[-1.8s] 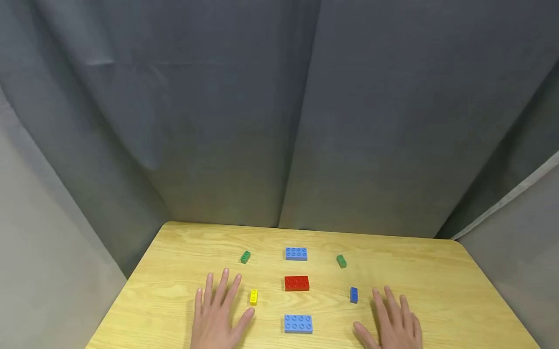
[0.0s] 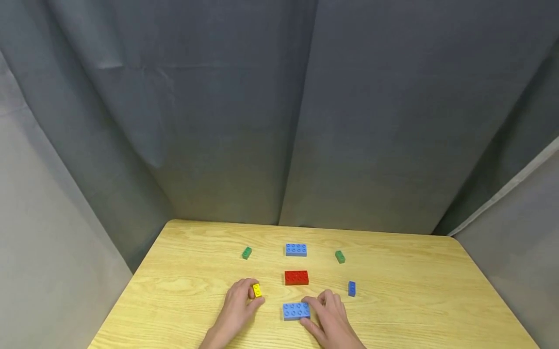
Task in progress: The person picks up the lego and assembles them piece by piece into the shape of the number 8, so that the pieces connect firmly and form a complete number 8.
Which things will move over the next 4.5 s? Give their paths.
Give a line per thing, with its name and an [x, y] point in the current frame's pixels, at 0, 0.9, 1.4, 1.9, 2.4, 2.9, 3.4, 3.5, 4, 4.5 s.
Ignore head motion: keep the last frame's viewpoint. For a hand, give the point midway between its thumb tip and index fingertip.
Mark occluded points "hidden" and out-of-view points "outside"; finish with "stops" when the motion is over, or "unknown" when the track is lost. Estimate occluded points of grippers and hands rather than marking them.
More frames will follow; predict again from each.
small yellow lego brick: [257, 290] [275, 297] [281, 301] [280, 302] [281, 302] [282, 302] [281, 302] [281, 302] stops
left hand: [271, 288] [288, 295] [294, 299] [294, 300] [294, 300] [293, 302] [293, 304] stops

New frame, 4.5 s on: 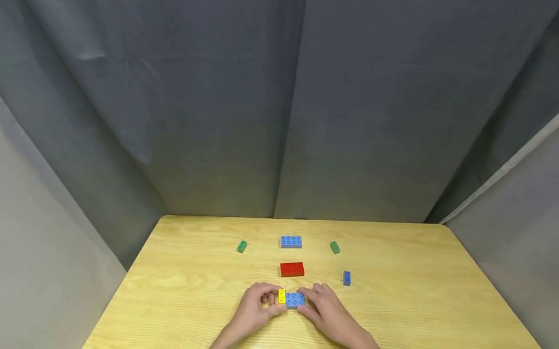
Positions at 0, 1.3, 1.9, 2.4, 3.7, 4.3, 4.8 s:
small dark blue lego brick: [347, 278] [347, 278] [347, 278] [347, 277] [336, 282] [328, 286] [320, 289]
right hand: [304, 296] [331, 278] [348, 272] [352, 274] [340, 279] [332, 283] [324, 286]

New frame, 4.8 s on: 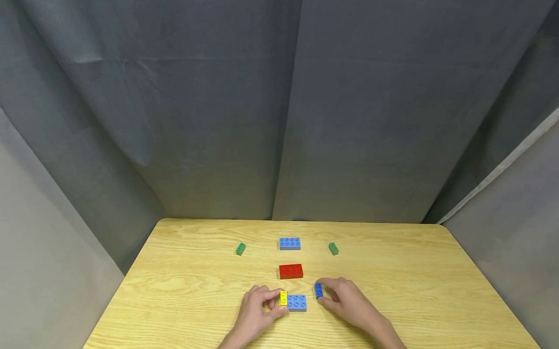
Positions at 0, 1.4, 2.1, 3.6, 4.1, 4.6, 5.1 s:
small dark blue lego brick: [319, 290] [305, 295] [304, 297] [303, 295] stops
left hand: [295, 296] [295, 295] [295, 296] [284, 270] [293, 268] stops
right hand: [323, 287] [309, 293] stops

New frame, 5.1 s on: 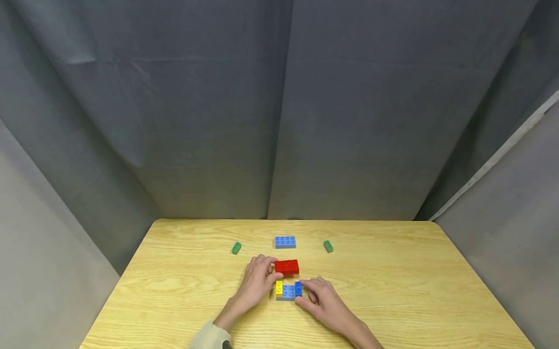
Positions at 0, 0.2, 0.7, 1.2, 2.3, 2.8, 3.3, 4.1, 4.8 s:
large red lego brick: [286, 267] [285, 267] [283, 268] [285, 275] [287, 278] stops
left hand: [289, 264] [287, 264] [285, 265] [287, 271] [288, 275] [288, 276] [288, 275] [288, 277] [282, 273]
right hand: [303, 288] [303, 286] [301, 283] [300, 282] [300, 282] [300, 283] [301, 275] stops

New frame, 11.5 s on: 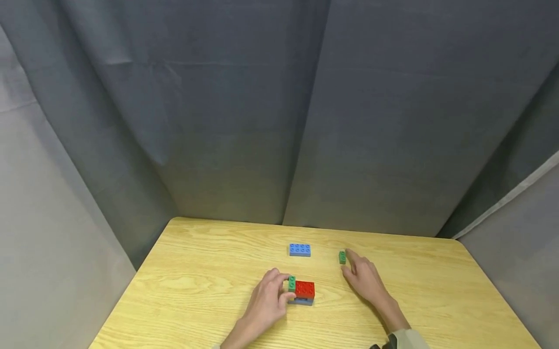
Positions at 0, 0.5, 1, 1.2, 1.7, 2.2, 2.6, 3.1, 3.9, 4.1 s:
small green lego brick: [342, 257] [341, 260] [340, 269] [339, 272] [331, 280] [318, 280] [315, 280] [312, 283] stops
right hand: [350, 256] [348, 258] [346, 267] [345, 271] [337, 277] [325, 279] [320, 280] [318, 282] stops

